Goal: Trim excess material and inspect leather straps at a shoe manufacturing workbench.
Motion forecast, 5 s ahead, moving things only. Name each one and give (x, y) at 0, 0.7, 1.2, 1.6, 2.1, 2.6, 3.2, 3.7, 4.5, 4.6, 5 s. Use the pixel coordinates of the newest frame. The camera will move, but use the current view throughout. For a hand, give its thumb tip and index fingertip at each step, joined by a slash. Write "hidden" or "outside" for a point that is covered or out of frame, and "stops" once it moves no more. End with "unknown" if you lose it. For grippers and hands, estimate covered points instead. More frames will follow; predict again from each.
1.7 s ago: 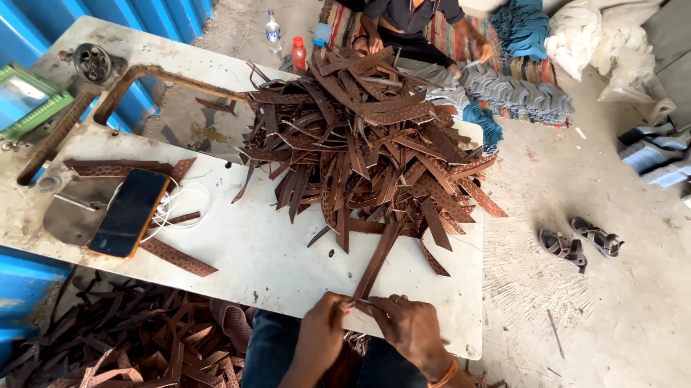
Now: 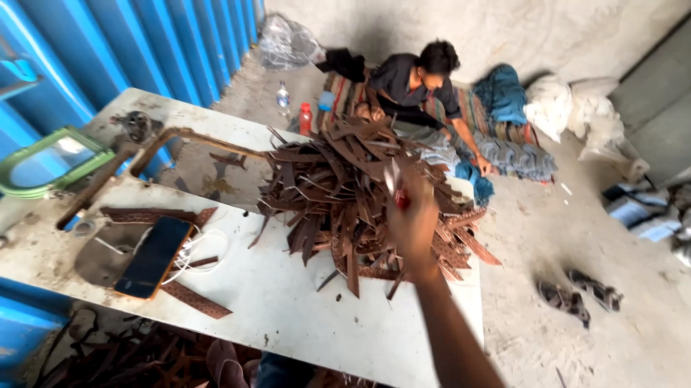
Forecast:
red-handled thread snips: (397, 189) (395, 316) (398, 348) (379, 339) (388, 356) (391, 359) (381, 355) (374, 351) stops
brown leather sandal strap: hidden (436, 352) (360, 328) (363, 319) (366, 328) (366, 328) (365, 329) stops
right hand: (389, 198)/(393, 183) (403, 313)/(407, 313) (393, 347)/(395, 332) (373, 340)/(384, 333) (378, 359)/(378, 348) (380, 362)/(384, 337) (386, 361)/(388, 347) (381, 360)/(380, 347) stops

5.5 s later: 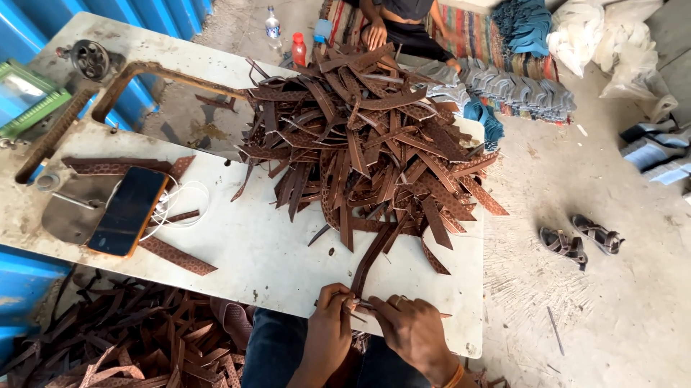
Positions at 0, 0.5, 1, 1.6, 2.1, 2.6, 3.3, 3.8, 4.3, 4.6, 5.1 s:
red-handled thread snips: (367, 306) (373, 306) (371, 307) (393, 311) (392, 302) (388, 306) (388, 301) (395, 309) (373, 304) stops
left hand: (348, 302)/(350, 301) (361, 300)/(359, 295) (353, 306)/(348, 299) (350, 305)/(349, 284) (359, 313)/(355, 289) (356, 317)/(362, 303) (365, 311)/(353, 298) (356, 302)/(354, 299) (355, 303)/(354, 300) (357, 304)/(356, 300) (352, 300)/(351, 298)

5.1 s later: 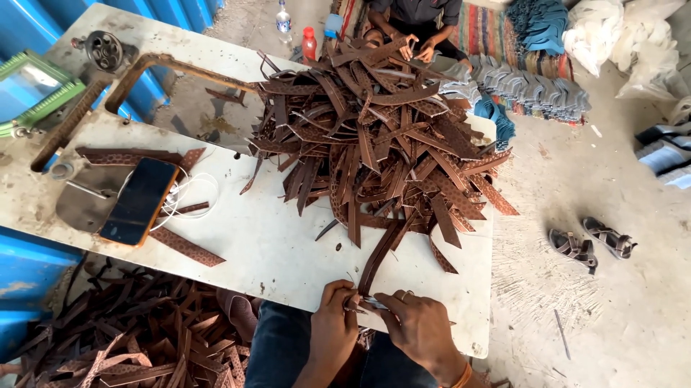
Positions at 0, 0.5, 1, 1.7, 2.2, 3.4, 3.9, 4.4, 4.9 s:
red-handled thread snips: (375, 304) (380, 305) (373, 300) (367, 302) (367, 301) (360, 320) (373, 203) (457, 312) (433, 323)
brown leather sandal strap: (365, 283) (364, 284) (364, 281) (365, 284) (364, 281) (342, 291) hidden hidden hidden
brown leather sandal strap: hidden hidden hidden hidden hidden hidden hidden (411, 306) (382, 312)
left hand: (354, 297)/(354, 295) (346, 290)/(349, 290) (346, 296)/(349, 292) (342, 296)/(340, 294) (340, 299)/(339, 294) (313, 320)/(318, 324) unknown
right hand: (380, 309)/(377, 296) (376, 309)/(375, 296) (372, 306)/(366, 292) (370, 309)/(368, 294) (368, 309)/(366, 292) (352, 326)/(350, 304) (353, 199)/(375, 190) (430, 305)/(428, 298) (385, 351)/(379, 333)

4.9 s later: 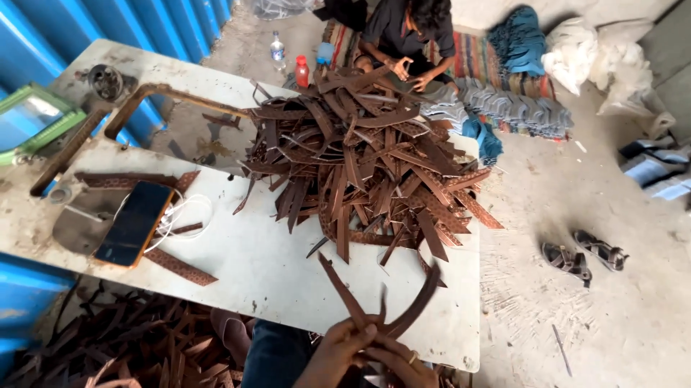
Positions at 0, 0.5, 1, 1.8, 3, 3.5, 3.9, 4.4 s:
red-handled thread snips: (425, 338) (404, 349) (392, 308) (392, 315) (373, 313) stops
brown leather sandal strap: (375, 329) (363, 309) (357, 300) stops
left hand: (366, 319)/(380, 323) (360, 300)/(351, 286) (359, 321)/(355, 312) (356, 304)/(354, 305) (349, 305)/(350, 305) (351, 309)/(351, 306) (351, 314)/(351, 309) (355, 320)/(352, 317)
right hand: (377, 368)/(372, 350) (401, 346)/(401, 324) (392, 315)/(392, 294) (379, 320)/(384, 292) (377, 319)/(377, 309) (375, 315)/(371, 303) (377, 323)/(379, 310) (374, 319)/(374, 310)

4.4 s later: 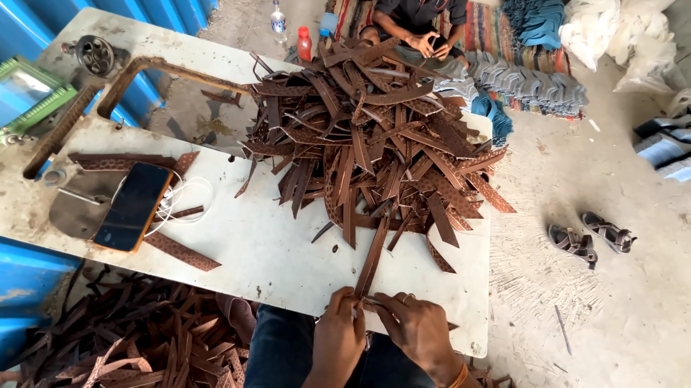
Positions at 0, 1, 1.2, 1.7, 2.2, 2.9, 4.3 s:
left hand: (359, 309)/(355, 305) (345, 299)/(347, 305) (342, 299)/(343, 306) (341, 299)/(340, 302) (344, 302)/(342, 301) (352, 301)/(349, 299) (357, 309)/(350, 295)
right hand: (378, 308)/(379, 299) (376, 310)/(377, 303) (376, 312)/(378, 302) (372, 308)/(372, 300) (367, 308)/(363, 298) (369, 311)/(369, 299) (376, 311)/(380, 296)

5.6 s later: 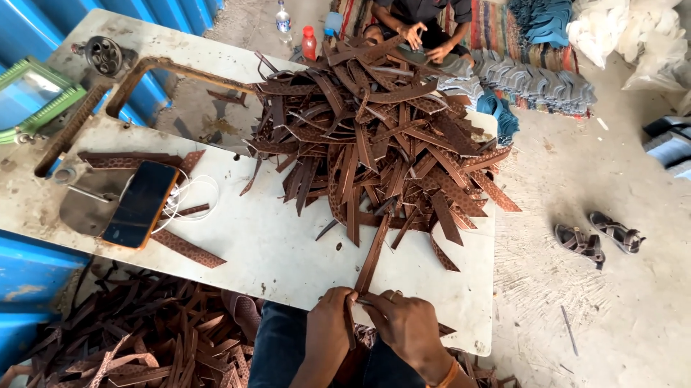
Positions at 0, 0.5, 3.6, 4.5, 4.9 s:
red-handled thread snips: (367, 303) (376, 306) (568, 331) (458, 212) (424, 312)
brown leather sandal strap: hidden hidden hidden (328, 298) (361, 296)
long brown leather strap: hidden hidden (460, 314) (407, 142) (407, 142)
right hand: (367, 309)/(367, 300) (370, 307)/(370, 298) (518, 313)/(514, 306) (437, 210)/(435, 199) (412, 307)/(409, 297)

